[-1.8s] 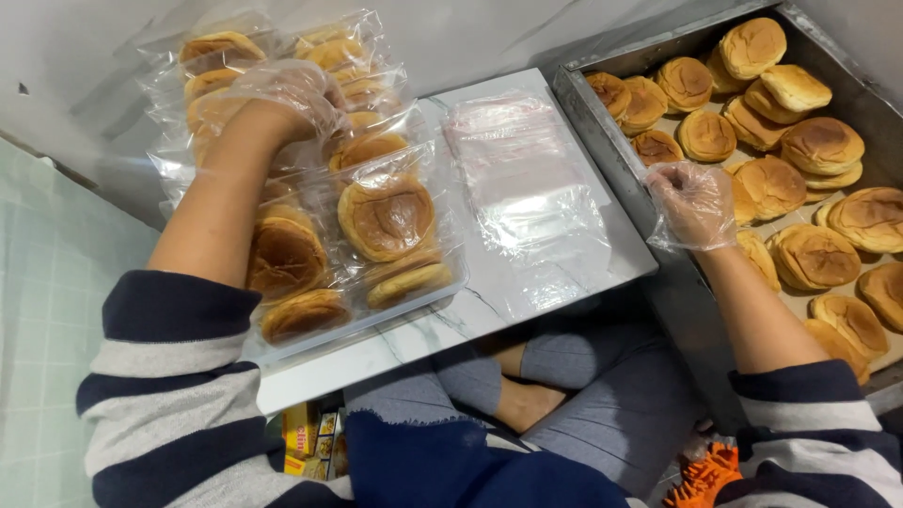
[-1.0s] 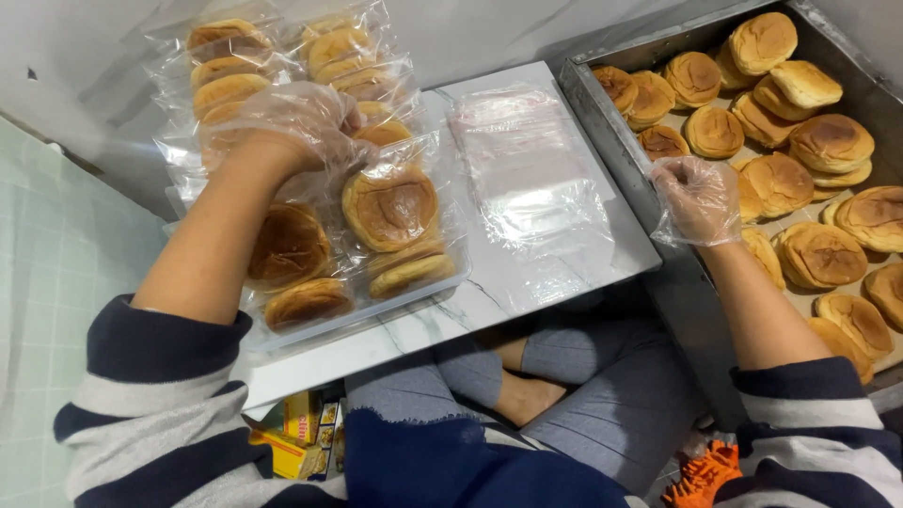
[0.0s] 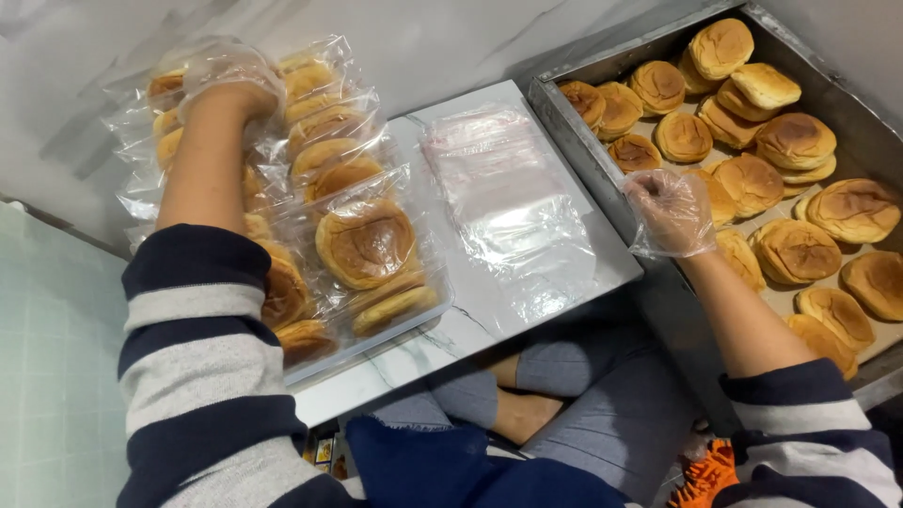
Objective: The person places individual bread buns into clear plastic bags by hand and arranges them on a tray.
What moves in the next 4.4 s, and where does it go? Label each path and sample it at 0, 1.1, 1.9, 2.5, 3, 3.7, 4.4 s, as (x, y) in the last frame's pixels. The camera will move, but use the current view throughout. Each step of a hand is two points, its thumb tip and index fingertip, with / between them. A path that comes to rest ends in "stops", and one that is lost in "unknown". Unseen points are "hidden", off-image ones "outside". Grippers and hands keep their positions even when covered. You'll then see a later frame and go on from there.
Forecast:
left hand: (257, 105)/(260, 103) (281, 90)/(250, 110) (262, 104)/(247, 121) (269, 121)/(273, 122) (268, 112)/(241, 124) (273, 150)/(283, 144) (311, 182)/(301, 184)

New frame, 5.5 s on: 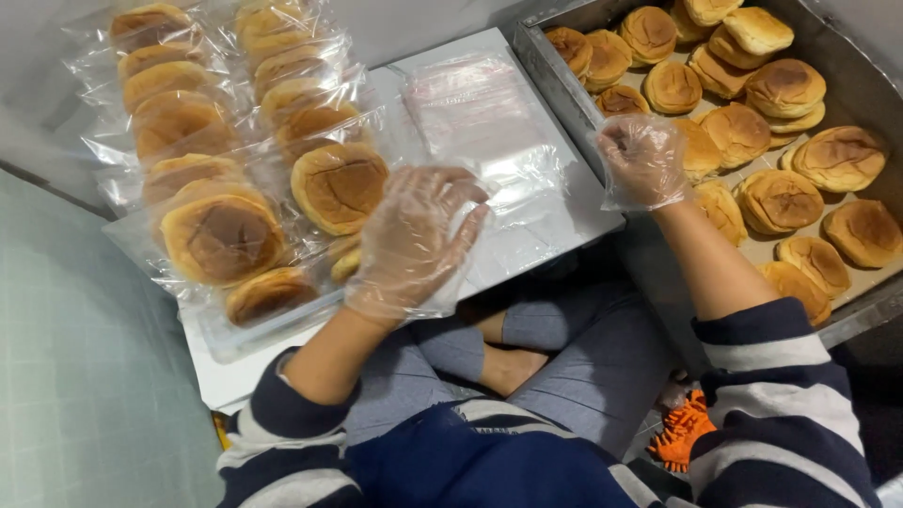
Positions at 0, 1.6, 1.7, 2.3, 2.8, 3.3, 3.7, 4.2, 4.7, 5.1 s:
clear plastic bag: (490, 148) (508, 169) (527, 182) (587, 147) (588, 154) (586, 160) (583, 163) stops
left hand: (484, 209)/(484, 203) (491, 155)/(499, 145) (471, 139)/(474, 131) (535, 133)/(560, 119) (538, 143)/(559, 126) (537, 145)/(561, 128) (538, 142)/(560, 130) (530, 139)/(539, 118) (539, 142)/(551, 118) (514, 133)/(542, 115)
right hand: (600, 139)/(602, 139) (572, 148)/(551, 129) (568, 162)/(550, 149) (635, 116)/(640, 100) (630, 127)/(640, 119) (631, 139)/(639, 126) (631, 131)/(636, 127) (636, 123)/(639, 128) (634, 121)/(611, 131) (692, 78)/(611, 108)

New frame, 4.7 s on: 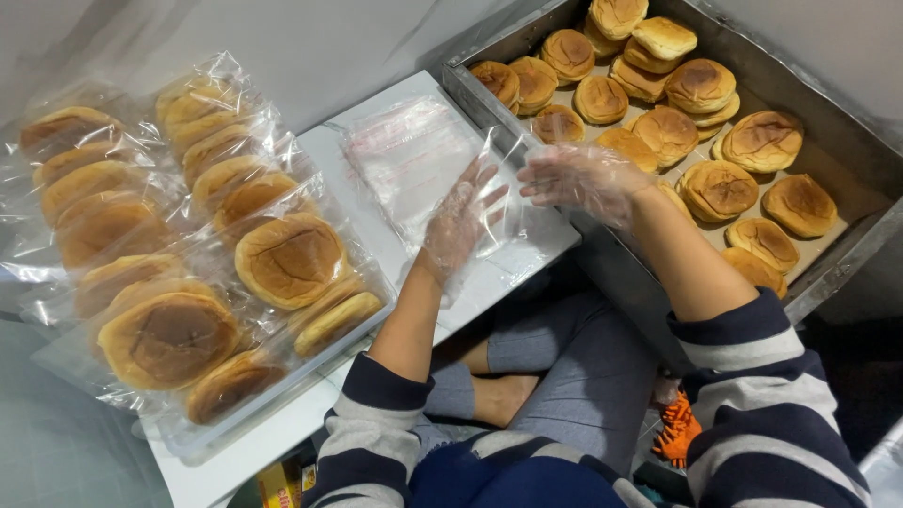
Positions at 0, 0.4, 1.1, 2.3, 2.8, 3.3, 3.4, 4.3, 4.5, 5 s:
clear plastic bag: (512, 190) (515, 195) (513, 203) (505, 218) (498, 223) (494, 228) (494, 227) (495, 207) stops
left hand: (469, 181)/(478, 154) (446, 175)/(469, 152) (445, 181)/(469, 154) (454, 175)/(489, 159) (442, 172)/(471, 150) (442, 179)/(464, 169) (438, 181)/(456, 174) (430, 184)/(445, 176) stops
right hand: (552, 148)/(535, 159) (594, 103)/(531, 137) (562, 174)/(512, 170) (544, 164)/(499, 175) (531, 172)/(487, 190) (523, 178)/(482, 183) (522, 176)/(483, 179) (642, 157)/(637, 162) (607, 199)/(611, 192) (627, 186)/(600, 177)

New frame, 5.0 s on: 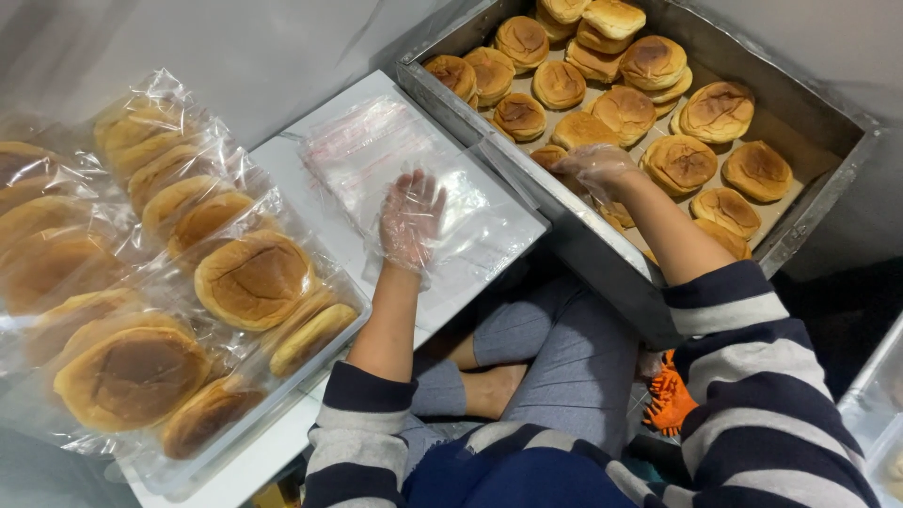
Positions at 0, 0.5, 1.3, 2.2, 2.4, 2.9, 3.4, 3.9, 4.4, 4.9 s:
round golden bread bun: (555, 162) (600, 99) (585, 132) (585, 132) (585, 132) (582, 136) (580, 135) (584, 136) (619, 108) (606, 117)
right hand: (584, 174)/(557, 167) (612, 115)/(606, 94) (652, 83)/(633, 94) (604, 99)/(613, 95) (599, 112)/(601, 109) (600, 137)/(624, 140) (571, 142)/(587, 117) (571, 136)/(615, 120) (608, 108)/(630, 93) (602, 125)/(620, 89)

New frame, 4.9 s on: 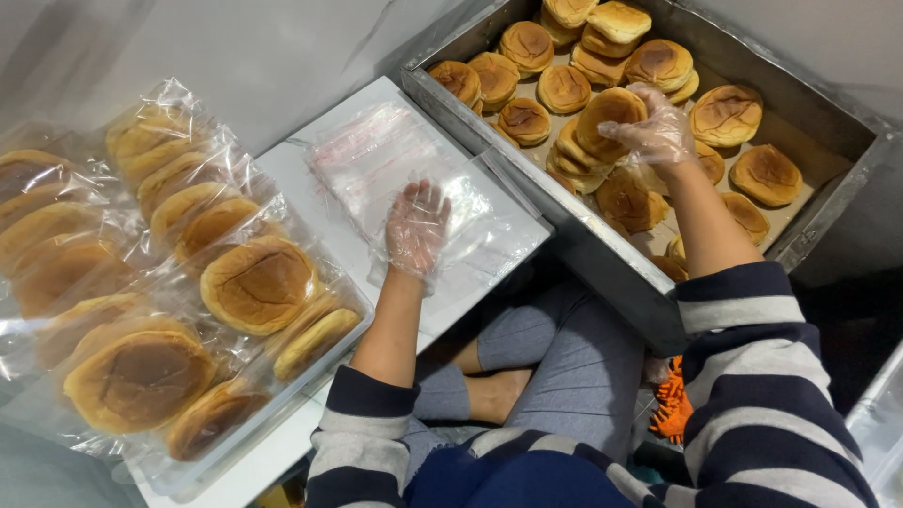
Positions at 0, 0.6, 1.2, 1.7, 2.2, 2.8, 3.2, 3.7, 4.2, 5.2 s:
clear plastic bag: (461, 213) (462, 214) (460, 214) (460, 214) (459, 214) (473, 216) (475, 211) (469, 212) (454, 191) (463, 193)
round golden bread bun: (611, 123) (617, 119) (612, 107) (606, 115) (578, 118) (511, 199) (487, 193) (471, 208) (433, 195) (459, 204)
left hand: (402, 194)/(409, 189) (401, 195)/(408, 191) (400, 195)/(407, 190) (402, 195)/(409, 191) (399, 195)/(407, 190) (398, 187)/(422, 172) (416, 192)/(452, 181) (423, 190)/(456, 184) (401, 189)/(412, 183) (430, 182)/(425, 179)
right hand: (607, 130)/(625, 94) (614, 119)/(636, 109) (620, 91)/(632, 90) (603, 100)/(614, 95) (603, 106)/(588, 100) (532, 177)/(525, 164) (514, 182)/(511, 168) (499, 192)/(494, 170) (514, 159)/(514, 164) (506, 185)/(515, 180)

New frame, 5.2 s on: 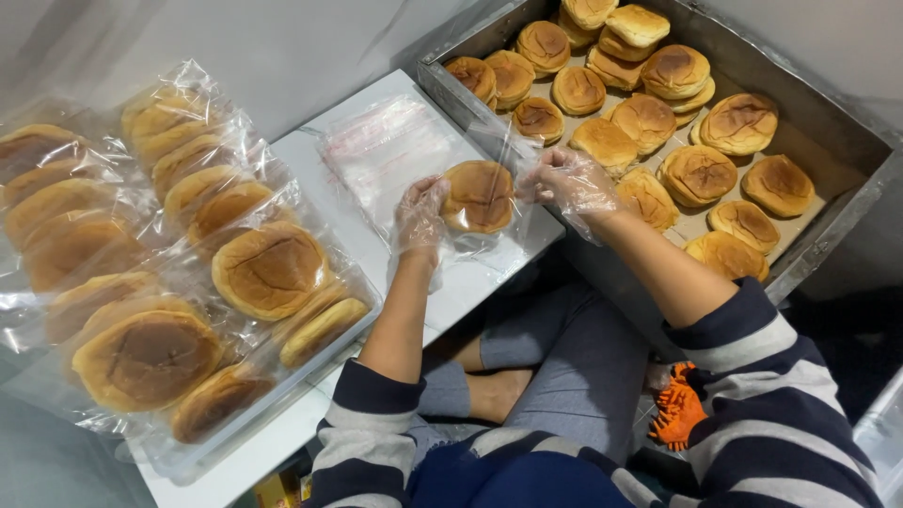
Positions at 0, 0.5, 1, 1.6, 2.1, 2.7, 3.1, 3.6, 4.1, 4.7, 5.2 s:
round golden bread bun: (477, 198) (478, 200) (488, 212) (490, 215) (483, 193) (481, 195) (480, 198) (481, 198) (481, 198) (491, 194) (491, 195)
left hand: (447, 175)/(442, 171) (433, 186)/(428, 181) (446, 183)/(437, 169) (455, 186)/(452, 182) (424, 182)/(425, 184) (426, 177)/(425, 180) (420, 183)/(416, 191) (420, 184)/(418, 191) (422, 178)/(423, 195) (442, 183)/(440, 186) (437, 184)/(435, 186)
right hand: (526, 179)/(536, 174) (533, 167)/(540, 163) (534, 169)/(541, 166) (535, 171)/(542, 168) (545, 160)/(550, 151) (536, 161)/(540, 158) (533, 164)/(547, 154) (548, 168)/(533, 159) (534, 172)/(525, 165) (544, 162)/(540, 161) (538, 157)/(540, 158)

